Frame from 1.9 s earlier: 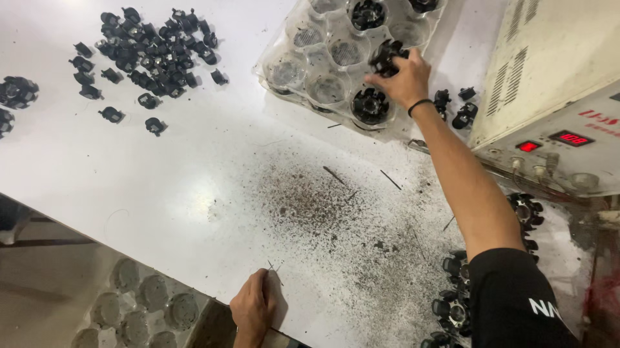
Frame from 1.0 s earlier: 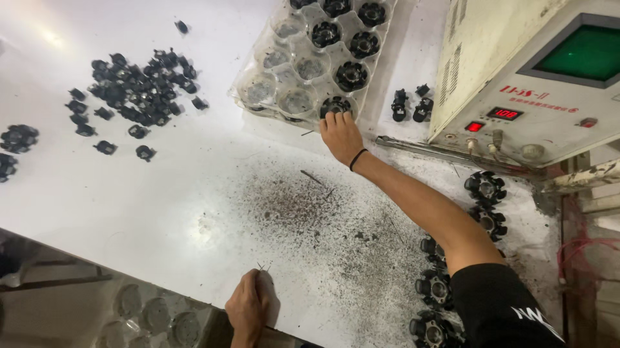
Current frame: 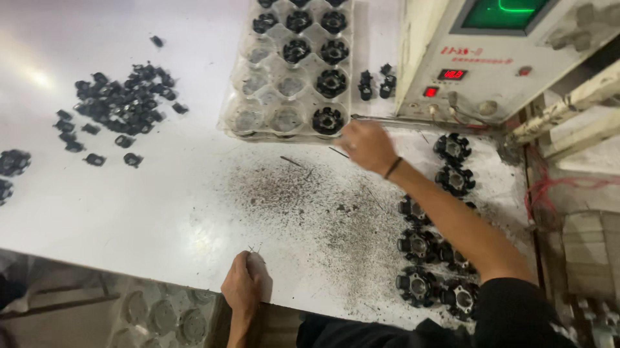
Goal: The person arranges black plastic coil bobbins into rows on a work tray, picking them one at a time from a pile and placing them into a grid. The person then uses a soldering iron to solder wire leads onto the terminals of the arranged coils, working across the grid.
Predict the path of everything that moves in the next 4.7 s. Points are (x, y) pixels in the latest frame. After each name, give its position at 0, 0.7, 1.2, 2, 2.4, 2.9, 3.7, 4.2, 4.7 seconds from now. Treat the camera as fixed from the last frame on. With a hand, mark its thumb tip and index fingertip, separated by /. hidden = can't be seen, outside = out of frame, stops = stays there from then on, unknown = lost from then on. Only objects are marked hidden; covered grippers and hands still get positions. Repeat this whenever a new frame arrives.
round black stator: (452, 148) (459, 143) (474, 187) (286, 108) (292, 78) (293, 84) stops
round black stator: (455, 180) (455, 180) (471, 193) (284, 118) (286, 123) stops
round black stator: (415, 209) (415, 209) (415, 209) (415, 209) (415, 209) (415, 209) (423, 215) (421, 253) (241, 111)
round black stator: (418, 246) (418, 246) (418, 246) (418, 246) (418, 246) (418, 246) (418, 246) (419, 261) (242, 121)
left hand: (250, 261)/(247, 253) (254, 263)/(252, 256) (253, 263)/(252, 257) (260, 268)/(255, 257) (260, 269)/(255, 261) (260, 266)/(254, 262) (251, 270)/(249, 262) (255, 274)/(253, 261) (258, 265)/(254, 260)
right hand: (336, 142)/(345, 137) (444, 154)/(459, 146) (454, 205)/(473, 194) (284, 137)/(288, 112) (267, 91)/(280, 71) (259, 116)/(260, 82) (409, 236)/(414, 203) (406, 273)/(414, 231) (237, 135)/(227, 89)

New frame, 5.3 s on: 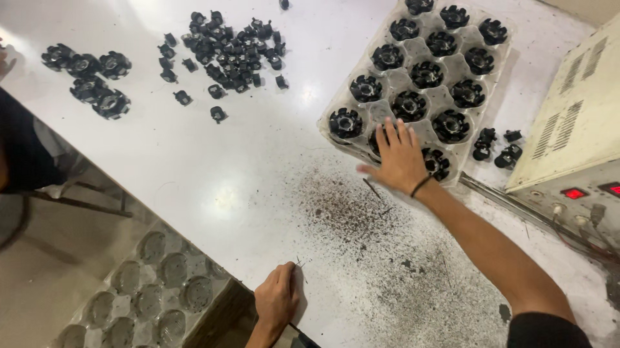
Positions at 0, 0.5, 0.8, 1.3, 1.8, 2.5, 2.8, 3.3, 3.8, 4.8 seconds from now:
clear plastic stator tray: (424, 77) (428, 40) (418, 34) stops
round black stator: (467, 93) (470, 54) (469, 25) stops
round black stator: (409, 105) (411, 64) (414, 33) stops
round black stator: (382, 141) (388, 93) (393, 60) stops
round black stator: (366, 88) (371, 46) (379, 16) stops
round black stator: (345, 123) (351, 77) (357, 42) stops
round black stator: hidden hidden hidden outside outside outside (424, 258) (479, 101) (532, 100) (532, 100)
round black stator: outside outside outside outside outside outside (424, 262) (477, 104) (528, 107) (528, 107)
round black stator: outside outside outside outside outside outside (418, 264) (473, 107) (523, 113) (523, 113)
left hand: (294, 274)/(292, 265) (291, 279)/(290, 266) (283, 277)/(286, 262) (276, 273)/(275, 267) (280, 271)/(280, 267) (284, 277)/(288, 270) (287, 275)/(289, 269) (287, 276)/(286, 270) (301, 272)/(304, 255) (258, 250)/(258, 246)
right hand: (355, 162)/(378, 118) (393, 110)/(400, 78) (344, 183)/(342, 159) outside outside outside (409, 280)/(425, 239) (453, 114)/(490, 69) (345, 240)/(340, 239) (310, 229)/(311, 201)

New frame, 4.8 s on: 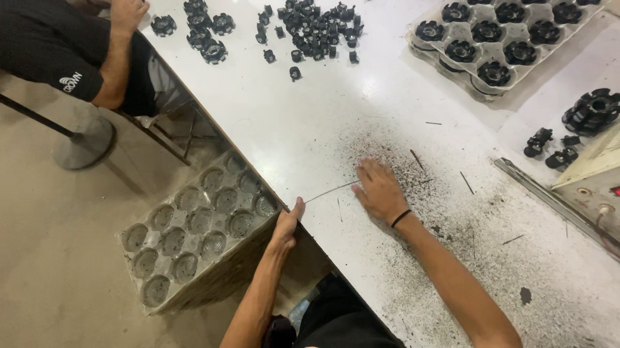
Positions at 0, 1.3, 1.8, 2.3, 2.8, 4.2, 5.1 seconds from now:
pile of black coil bobbins: (315, 29) (315, 29) (318, 45) (328, 61) (336, 77) (350, 106) (361, 112)
left hand: (304, 191)/(303, 193) (305, 31)/(288, 24) outside (327, 21)/(328, 8) (344, 39)/(348, 35) (346, 70)/(347, 53) (376, 65)/(375, 44)
right hand: (352, 186)/(358, 163) (344, 210)/(354, 182) unknown

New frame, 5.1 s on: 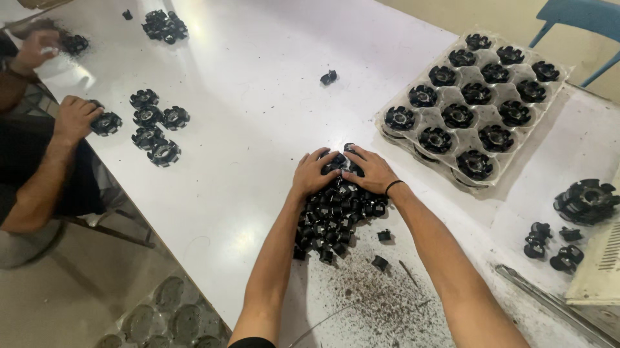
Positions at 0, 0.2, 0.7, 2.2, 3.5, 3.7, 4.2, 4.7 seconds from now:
pile of black coil bobbins: (337, 205) (346, 219) (417, 302) outside outside outside outside outside
left hand: (348, 165)/(344, 141) (358, 178)/(357, 157) (425, 244)/(426, 222) (511, 339)/(512, 297) outside outside outside outside
right hand: (336, 173)/(339, 147) (345, 189)/(350, 160) (413, 256)/(425, 223) outside outside outside outside outside

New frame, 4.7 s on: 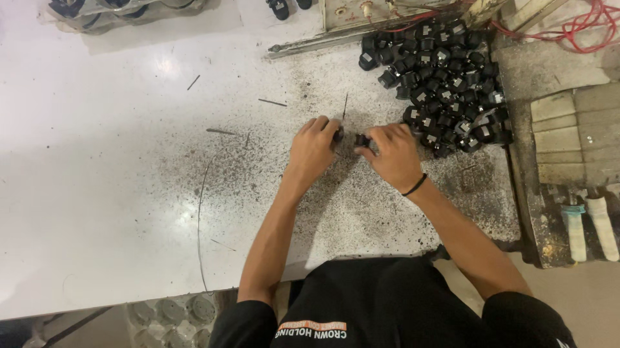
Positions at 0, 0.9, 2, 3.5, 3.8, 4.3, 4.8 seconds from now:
black coil bobbin: (362, 141) (347, 156) (338, 153) stops
black coil bobbin: hidden (393, 136) (390, 137) (341, 180) stops
black coil bobbin: hidden hidden hidden (428, 141) (369, 208) (346, 207) (345, 207)
left hand: (331, 143)/(336, 126) (344, 148)/(353, 133) (338, 175)/(352, 139) (341, 192)/(355, 139) (342, 200)/(348, 159) (338, 200)/(342, 194) (342, 216)/(345, 209)
right hand: (360, 149)/(370, 132) (366, 154)/(369, 148) (402, 145)/(392, 131) (430, 151)/(431, 142) (372, 211)/(374, 204) (425, 167)/(440, 156) (352, 235)/(358, 230)

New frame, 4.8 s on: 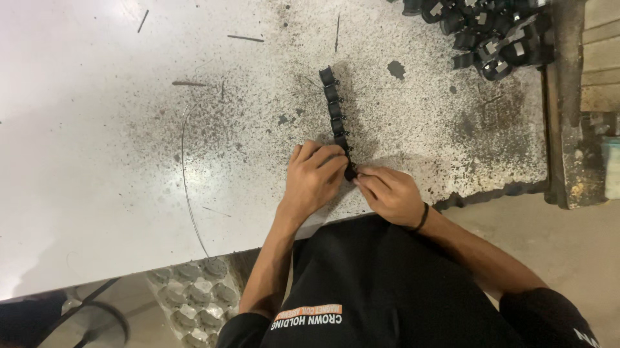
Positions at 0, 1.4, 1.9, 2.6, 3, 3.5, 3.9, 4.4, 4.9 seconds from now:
black coil bobbin: hidden (461, 52) (420, 130) (326, 52) (327, 56) hidden hidden hidden hidden
black coil bobbin: hidden hidden (425, 75) (425, 75) (399, 83) (344, 41) stops
black coil bobbin: hidden hidden hidden hidden hidden outside (363, 79) (350, 65) (349, 65)
black coil bobbin: hidden hidden hidden hidden hidden hidden hidden (404, 33) (357, 83)
left hand: (342, 168)/(345, 160) (352, 196)/(354, 189) (346, 186)/(344, 176) (316, 53)/(320, 36) (323, 60)/(326, 40) (328, 55)/(328, 33) (346, 46)/(354, 28) (343, 51)/(352, 27) (349, 73)/(360, 46)
right hand: (355, 187)/(361, 181) (460, 62)/(468, 46) (406, 135)/(422, 112) (334, 55)/(339, 51) (405, 90)/(400, 69) (384, 8)/outside (370, 77)/(375, 73) (398, 45)/(408, 30) (373, 67)/(377, 62)

